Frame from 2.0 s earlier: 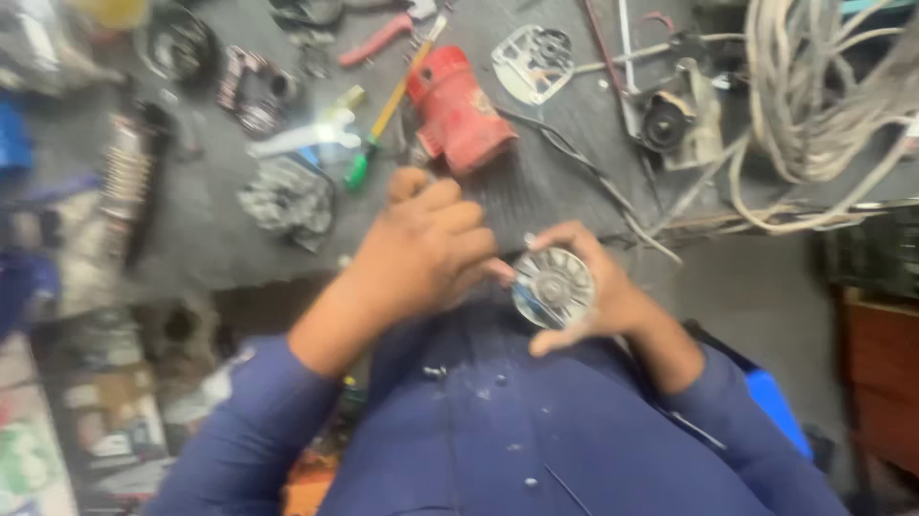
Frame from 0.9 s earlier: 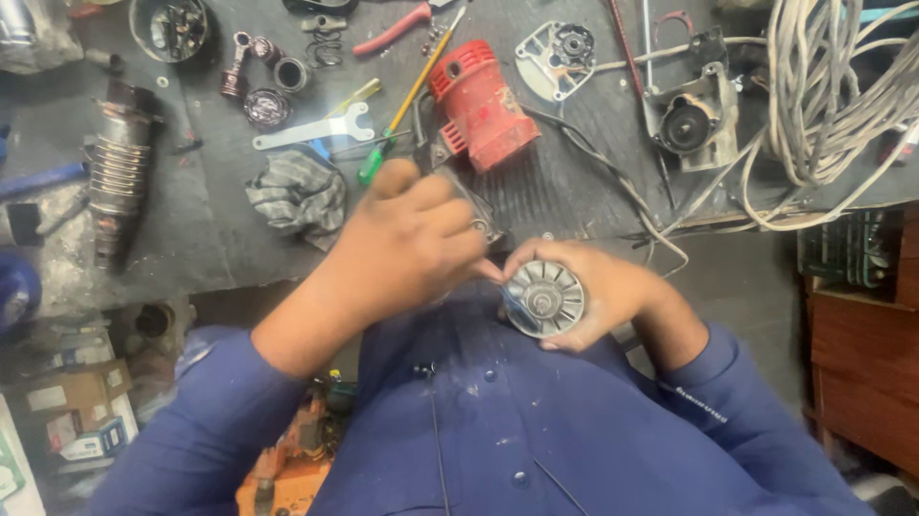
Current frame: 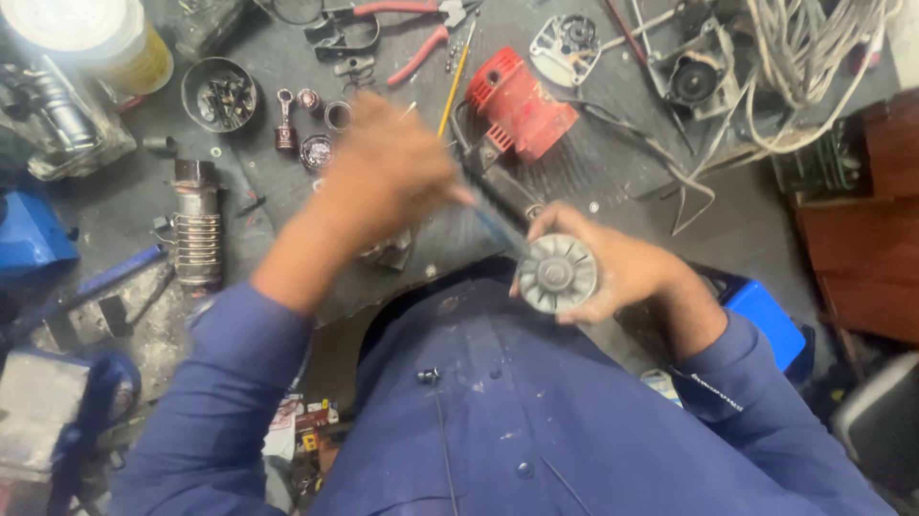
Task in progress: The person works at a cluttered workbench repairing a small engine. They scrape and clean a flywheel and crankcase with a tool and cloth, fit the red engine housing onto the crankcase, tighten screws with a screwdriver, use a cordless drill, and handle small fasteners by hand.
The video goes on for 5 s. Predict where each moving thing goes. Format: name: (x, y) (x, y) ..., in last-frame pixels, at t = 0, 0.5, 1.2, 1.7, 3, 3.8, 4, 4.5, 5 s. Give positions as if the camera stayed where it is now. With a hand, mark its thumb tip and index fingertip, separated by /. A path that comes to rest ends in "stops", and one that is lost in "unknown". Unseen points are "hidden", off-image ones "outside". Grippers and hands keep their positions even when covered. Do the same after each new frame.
motor armature with white fan: (557, 274) (598, 248) (537, 231) (434, 198) (401, 163) (371, 155) (372, 167) (372, 188) (379, 172)
thin blue scraping tool: (495, 228) (235, 221) (147, 104) stops
grey striped cloth rag: (388, 249) (388, 249) (358, 171) (260, 124) (196, 8) (177, 50) outside (250, 119) (288, 120)
left hand: (478, 208)/(448, 191) (218, 241)/(208, 239) (375, 217)/(376, 207) (333, 222)/(317, 174) (296, 140)/(236, 91) (253, 101)/(241, 89) (142, 100)/(140, 77) (306, 185)/(310, 165) (323, 196)/(340, 162)
right hand: (566, 329)/(535, 248) (586, 266)/(612, 214) (488, 256)/(564, 196) (398, 233)/(430, 156) (374, 204)/(414, 100) (352, 194)/(391, 82) (358, 210)/(389, 92) (363, 232)/(377, 105) (362, 219)/(384, 86)

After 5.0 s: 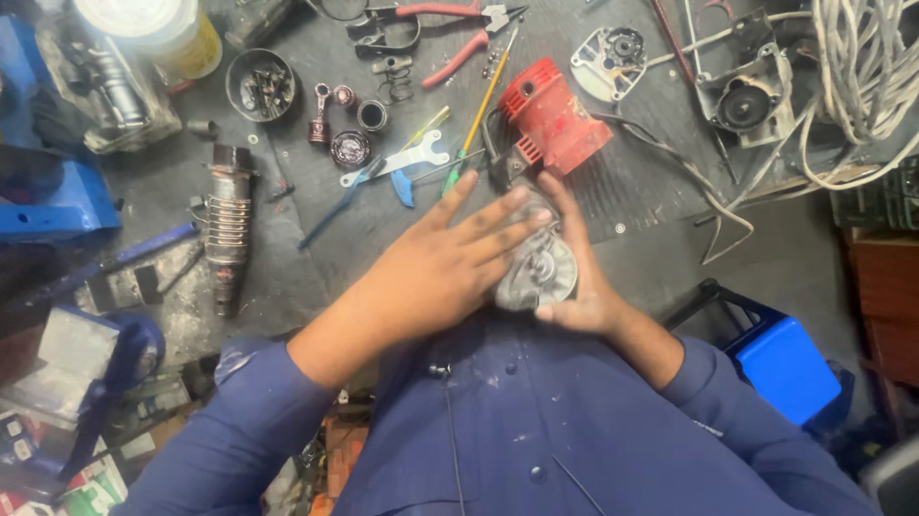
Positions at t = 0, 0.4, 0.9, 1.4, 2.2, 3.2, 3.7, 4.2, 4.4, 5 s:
motor armature with white fan: (546, 269) (575, 261) (575, 240) (589, 234) (560, 219) (551, 233) (549, 237) (543, 220) (559, 200) (544, 216)
grey striped cloth rag: (520, 258) (470, 264) (547, 189) (495, 202) (530, 216) (534, 226) (534, 229) (510, 197) (474, 197) (520, 231)
left hand: (487, 287)/(507, 255) (464, 246)/(445, 225) (523, 241)/(537, 223) (489, 209)/(481, 205) (524, 212)/(530, 206) (535, 219)/(538, 202) (529, 228)/(525, 211) (489, 190)/(496, 171) (441, 183)/(457, 172) (517, 211)/(519, 216)
right hand: (531, 318)/(553, 181) (563, 303)/(608, 180) (561, 282)/(595, 158) (579, 279)/(616, 156) (558, 255)/(561, 170) (539, 230)/(539, 190) (537, 233)/(537, 199) (531, 223)/(531, 192) (535, 212)/(537, 183) (541, 229)/(536, 189)

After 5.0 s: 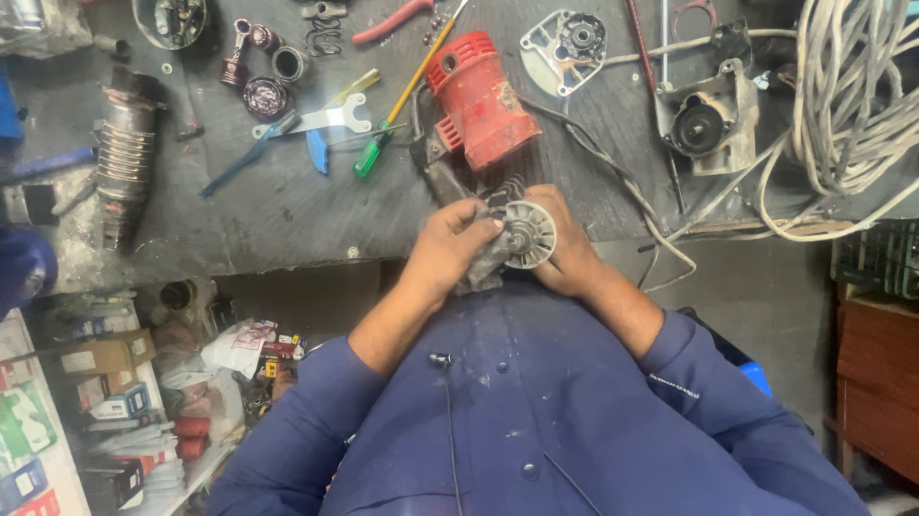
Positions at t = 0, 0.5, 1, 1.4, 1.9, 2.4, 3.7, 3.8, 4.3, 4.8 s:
motor armature with white fan: (526, 235) (523, 231) (540, 210) (575, 181) (523, 242) (446, 237) (315, 293) (313, 303) (312, 349) (321, 347)
grey striped cloth rag: (488, 251) (469, 240) (476, 180) (494, 249) (413, 209) (398, 241) (230, 212) stops
left hand: (496, 226)/(496, 231) (455, 223)/(453, 220) (494, 237)/(497, 213) (453, 226)/(460, 204) (423, 250)/(416, 199) (398, 268)/(392, 242) (279, 322)/(252, 277) (276, 333)/(244, 289) (280, 378)/(250, 335) (294, 377)/(264, 336)
right hand: (521, 248)/(522, 205) (523, 237)/(518, 208) (540, 228)/(530, 198) (552, 206)/(545, 189) (513, 247)/(529, 213) (460, 245)/(447, 210) (350, 304)/(346, 266) (347, 308)/(340, 270) (323, 358)/(328, 309) (328, 353)/(338, 309)

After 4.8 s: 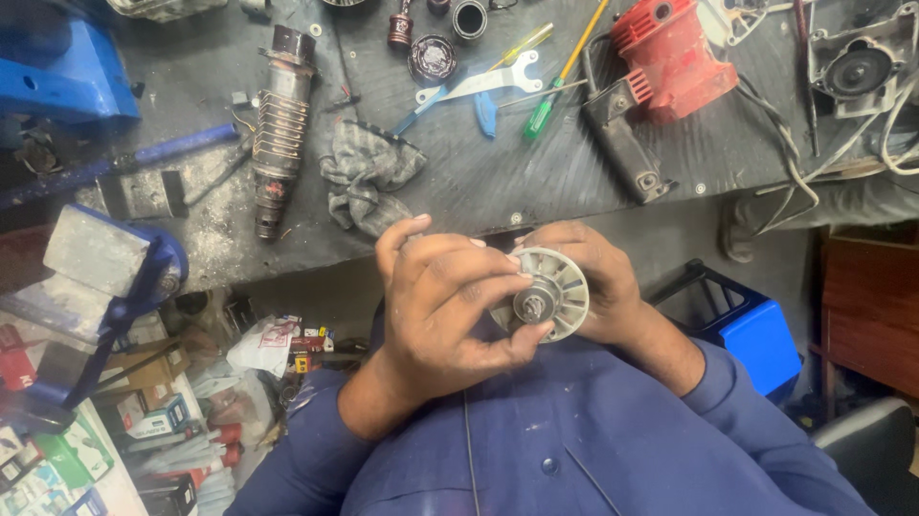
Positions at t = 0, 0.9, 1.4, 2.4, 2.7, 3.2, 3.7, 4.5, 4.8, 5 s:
motor armature with white fan: (546, 294) (544, 289) (541, 287) (540, 285) (537, 285) (539, 289) (547, 282) (556, 279) (533, 241) (507, 230)
right hand: (517, 306)/(540, 258) (518, 306)/(539, 256) (517, 303)/(537, 253) (518, 297)/(538, 251) (516, 299)/(534, 250) (518, 301)/(536, 253) (524, 295)/(546, 248) (532, 289)/(552, 242) (539, 273)/(551, 218) (549, 281)/(566, 220)

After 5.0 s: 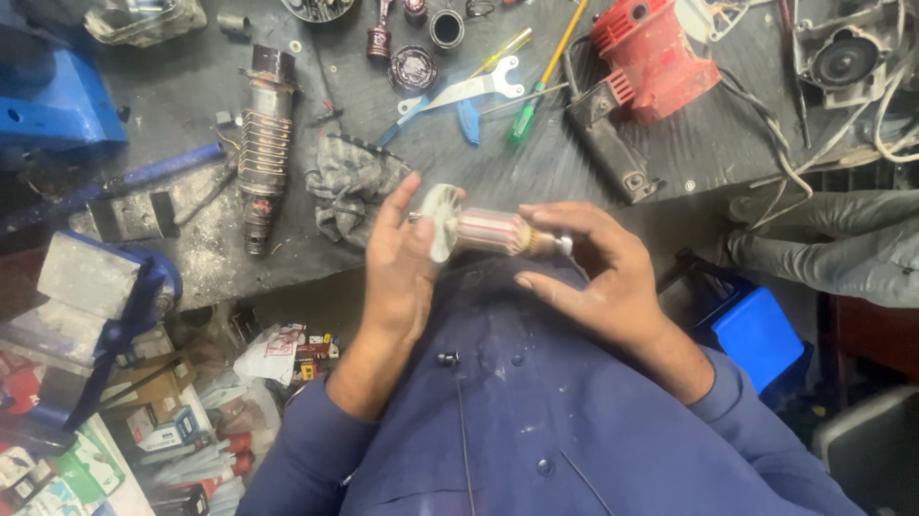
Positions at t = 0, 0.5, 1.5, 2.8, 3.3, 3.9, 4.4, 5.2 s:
motor armature with white fan: (481, 229) (476, 238) (473, 218) (499, 243) (467, 306) (555, 234) (591, 213) (596, 214)
grey striped cloth rag: (353, 188) (353, 188) (353, 188) (447, 219) (506, 277) (458, 208) (513, 169) (471, 174)
left hand: (428, 218)/(419, 176) (410, 220)/(430, 187) (409, 203)/(424, 175) (430, 268)/(423, 255) (463, 305)/(486, 287) (395, 209)/(395, 192) (520, 212)/(521, 181) (620, 246)/(616, 221)
right hand: (523, 280)/(536, 217) (535, 277)/(549, 240) (566, 266)/(593, 210) (504, 266)/(507, 224) (492, 293)/(489, 266) (548, 249)/(553, 208) (582, 233)/(587, 195) (571, 239)/(572, 199)

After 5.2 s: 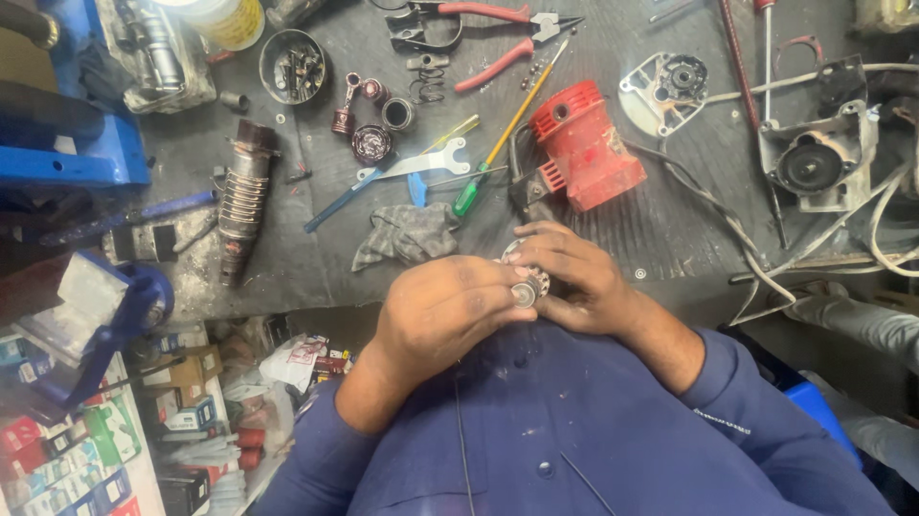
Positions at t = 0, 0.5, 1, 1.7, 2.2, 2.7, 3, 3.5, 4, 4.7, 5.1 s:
motor armature with white fan: (526, 280) (520, 273) (518, 269) (507, 253) (505, 249) (512, 248) (505, 250) (497, 247) (500, 234) (499, 243) (496, 243)
grey striped cloth rag: (405, 236) (405, 236) (405, 236) (405, 236) (405, 236) (405, 236) (440, 225) (428, 246) (511, 255) (434, 259) (445, 275)
left hand: (530, 315)/(517, 292) (520, 308)/(509, 288) (513, 299)/(509, 284) (504, 289)/(507, 268) (510, 279)/(496, 266) (445, 213)/(446, 216) (446, 224)/(431, 193) (429, 255)/(411, 248) (510, 289)/(494, 255) (412, 258)/(410, 251) (403, 252)/(419, 231)
right hand: (519, 299)/(515, 261) (514, 293)/(512, 254) (514, 289)/(508, 247) (506, 283)/(493, 244) (514, 283)/(496, 238) (520, 277)/(498, 235) (514, 290)/(507, 270) (504, 292)/(494, 264) (506, 294)/(497, 262) (506, 274)/(496, 253) (503, 281)/(491, 257)

